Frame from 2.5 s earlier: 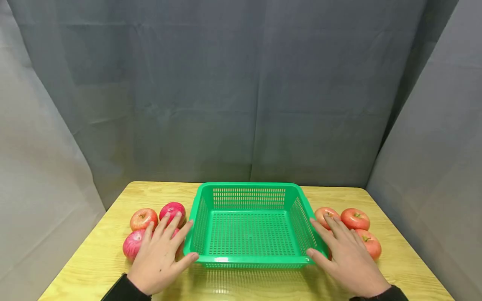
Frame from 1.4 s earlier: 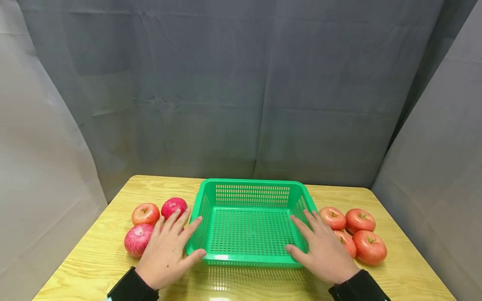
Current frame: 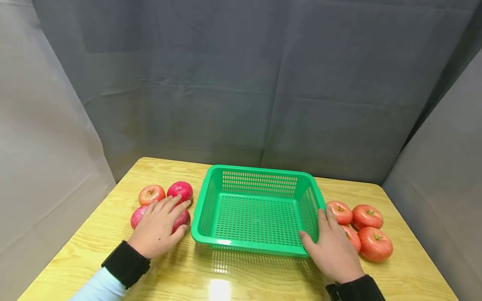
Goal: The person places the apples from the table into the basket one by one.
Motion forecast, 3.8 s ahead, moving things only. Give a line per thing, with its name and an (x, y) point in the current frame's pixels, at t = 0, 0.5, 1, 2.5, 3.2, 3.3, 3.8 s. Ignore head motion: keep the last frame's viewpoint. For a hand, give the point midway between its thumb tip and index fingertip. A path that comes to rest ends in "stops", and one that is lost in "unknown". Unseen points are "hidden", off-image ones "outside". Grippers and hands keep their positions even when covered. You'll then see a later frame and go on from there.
pinkish-red apple: (178, 220) (178, 220) (181, 221) (178, 207) (207, 180) (211, 180) (247, 184)
left hand: (198, 211) (198, 215) (199, 216) (195, 204) (223, 190) (228, 191) (260, 192)

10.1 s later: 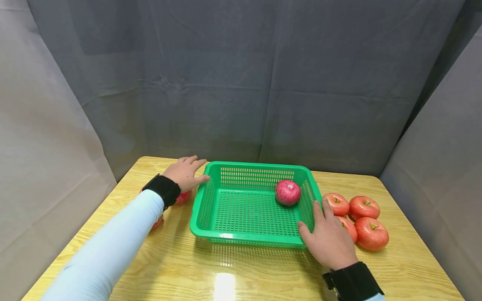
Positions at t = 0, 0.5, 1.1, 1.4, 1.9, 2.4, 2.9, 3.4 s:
deep red apple: (179, 192) (179, 192) (180, 191) (180, 191) (180, 191) (181, 191) (182, 183) (191, 168)
left hand: (215, 169) (202, 176) (198, 182) (197, 184) (197, 187) (197, 187) (198, 180) (206, 167)

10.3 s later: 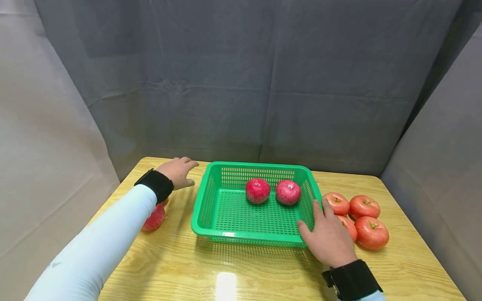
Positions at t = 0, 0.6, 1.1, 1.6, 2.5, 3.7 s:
orange-red apple: (157, 196) (157, 196) (157, 196) (156, 194) (161, 190) (197, 166)
left hand: (204, 173) (184, 181) (174, 188) (174, 190) (179, 187) (212, 166)

